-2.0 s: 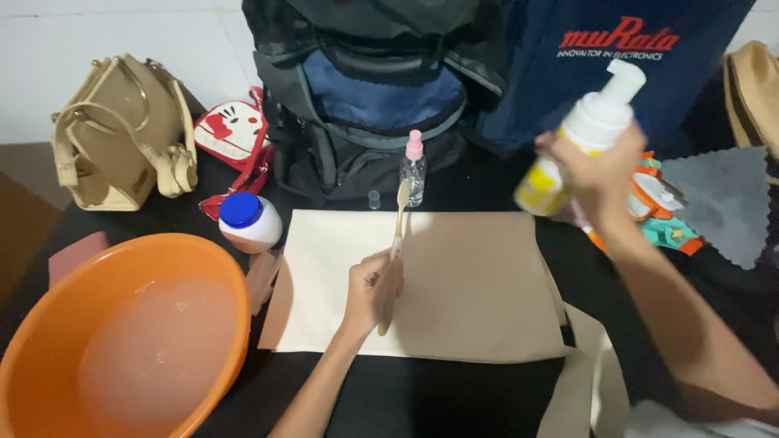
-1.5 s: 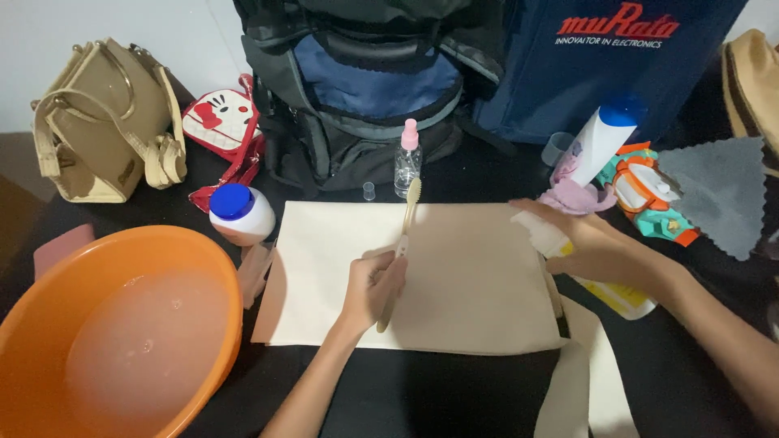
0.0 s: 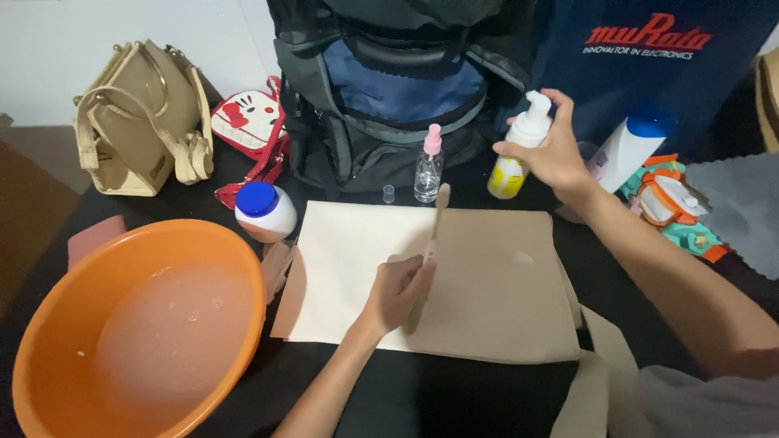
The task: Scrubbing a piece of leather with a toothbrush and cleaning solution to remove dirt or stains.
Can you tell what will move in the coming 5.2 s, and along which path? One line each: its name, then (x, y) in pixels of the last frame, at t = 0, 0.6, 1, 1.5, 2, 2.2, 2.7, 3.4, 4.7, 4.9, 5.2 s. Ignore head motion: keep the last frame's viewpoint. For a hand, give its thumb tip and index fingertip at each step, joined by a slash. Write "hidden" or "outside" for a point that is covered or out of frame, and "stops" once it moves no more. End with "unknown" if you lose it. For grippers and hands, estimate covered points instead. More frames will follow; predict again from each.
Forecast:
beige and white toothbrush: (428, 255) (413, 248) (456, 268) (590, 276) (588, 272) (583, 292) (589, 302) (587, 275) (583, 268) (583, 235) (571, 255)
white and yellow foam pump bottle: (519, 148) (503, 155) stops
left hand: (429, 260)/(428, 290) (415, 254)/(432, 271) (438, 276)/(440, 232) (442, 292)/(435, 237) (440, 293)/(434, 238) stops
right hand: (496, 147)/(543, 93) (425, 288)/(432, 251) (475, 288)/(472, 280) (620, 295)/(585, 272) (611, 281)/(579, 272) (600, 286)/(572, 284) (616, 286)/(584, 288) (633, 283)/(595, 280) (603, 262)/(574, 255) (606, 245)/(580, 237) (601, 257)/(580, 256)

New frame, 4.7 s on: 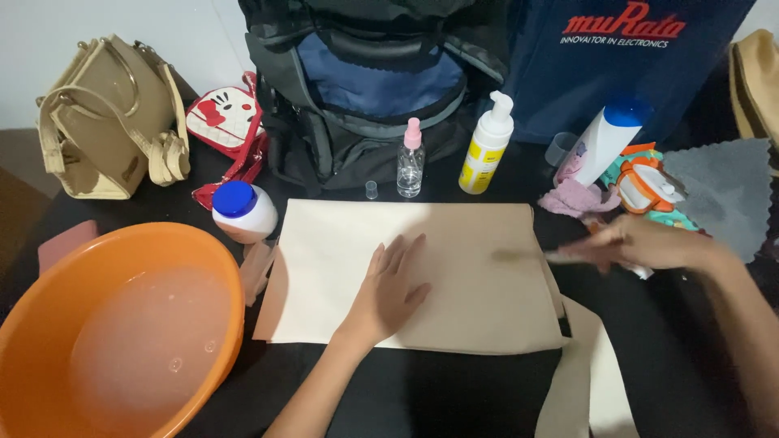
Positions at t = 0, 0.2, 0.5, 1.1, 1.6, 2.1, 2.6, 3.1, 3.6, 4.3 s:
beige and white toothbrush: (568, 257) (568, 225) (556, 244) (553, 225) (572, 278) (566, 262) (593, 315) (603, 316) (610, 279) (594, 283)
right hand: (587, 251)/(559, 244) (590, 234)/(565, 226) (586, 245)/(566, 245) (573, 234)/(550, 225) (595, 269)/(565, 268) (596, 278)/(577, 285) (611, 316)/(585, 323) (629, 315)/(600, 314) (636, 290)/(661, 315) (629, 288)/(591, 277)

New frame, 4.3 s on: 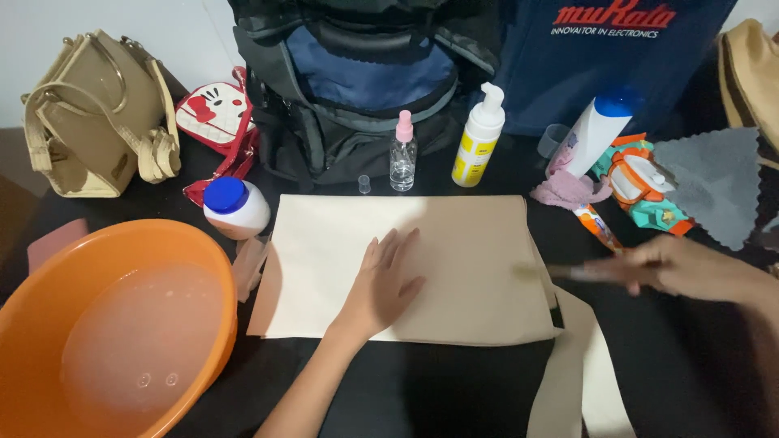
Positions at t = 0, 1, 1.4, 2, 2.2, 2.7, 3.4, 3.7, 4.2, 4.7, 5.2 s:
beige and white toothbrush: (588, 273) (605, 322) (603, 320) (568, 308) (572, 285) (567, 274) (556, 274) (551, 250) (533, 213) (521, 231) (533, 235)
right hand: (623, 277)/(585, 267) (630, 315)/(607, 318) (634, 312)/(603, 312) (590, 301)/(564, 302) (599, 290)/(573, 284) (597, 293)/(567, 291) (575, 262)/(547, 261) (569, 238)/(540, 239) (553, 217)/(537, 226) (544, 247)/(529, 234) (564, 250)/(537, 231)

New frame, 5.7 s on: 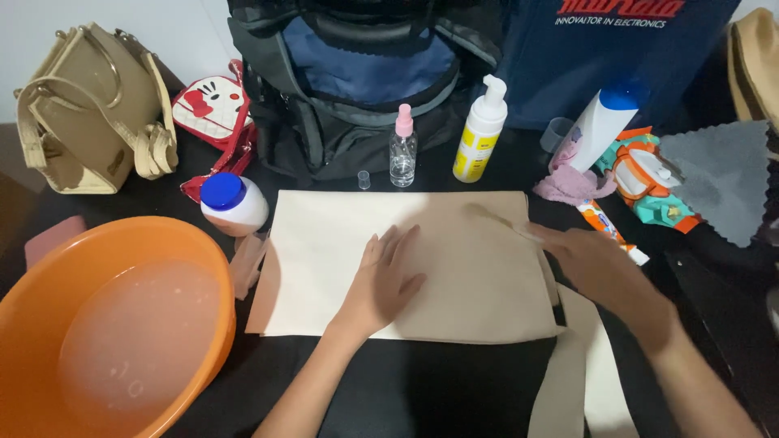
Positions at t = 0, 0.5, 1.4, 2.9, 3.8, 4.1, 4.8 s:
beige and white toothbrush: (526, 231) (548, 227) (571, 250) (569, 288) (552, 235) (548, 265) (550, 254)
right hand: (563, 249)/(532, 234) (563, 239)/(557, 238) (617, 267)/(571, 247) (597, 282)/(564, 283) (571, 240)/(572, 246) (565, 260)/(567, 265) (565, 246)/(565, 251)

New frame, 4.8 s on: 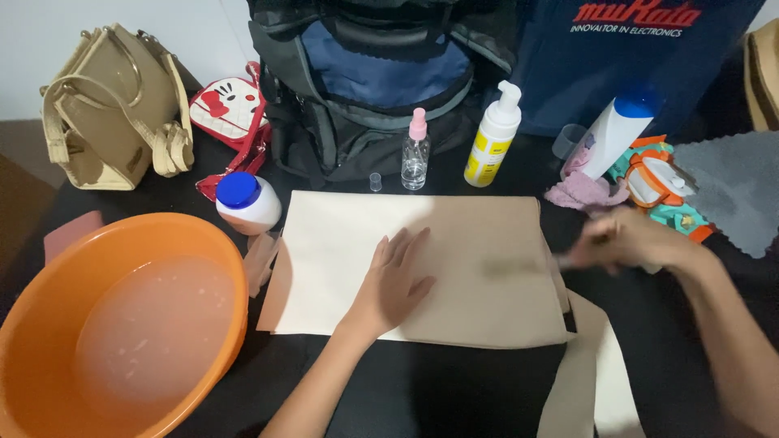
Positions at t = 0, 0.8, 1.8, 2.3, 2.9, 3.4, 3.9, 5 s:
beige and white toothbrush: (560, 262) (583, 245) (600, 277) (572, 279) (558, 231) (541, 223) (542, 251) (559, 237)
right hand: (576, 254)/(575, 259) (623, 254)/(605, 260) (639, 278)/(630, 284) (594, 272)/(595, 280) (573, 240)/(569, 244) (553, 226)/(555, 234) (559, 257)/(560, 257) (578, 255)/(576, 252)

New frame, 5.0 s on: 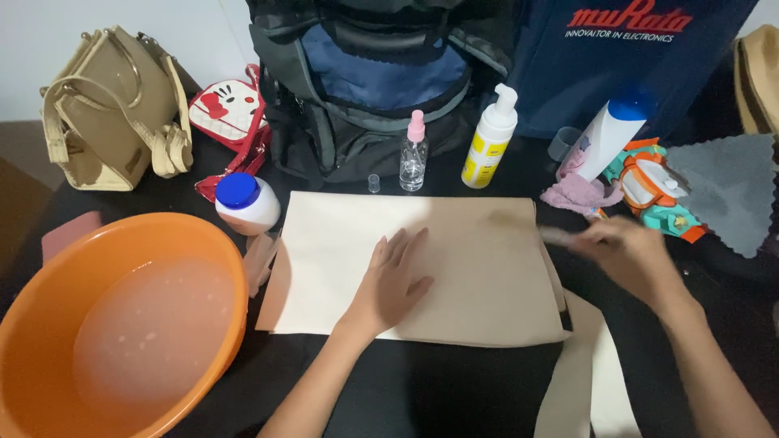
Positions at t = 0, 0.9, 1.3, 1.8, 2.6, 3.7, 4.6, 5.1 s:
beige and white toothbrush: (556, 236) (566, 285) (582, 280) (587, 314) (625, 322) (564, 319) (526, 216) hidden
right hand: (574, 254)/(572, 251) (597, 286)/(597, 284) (605, 302)/(601, 301) (609, 323)/(609, 328) (660, 328)/(653, 324) (588, 317)/(590, 322) (553, 242)/(529, 209) (213, 322)/(230, 323)

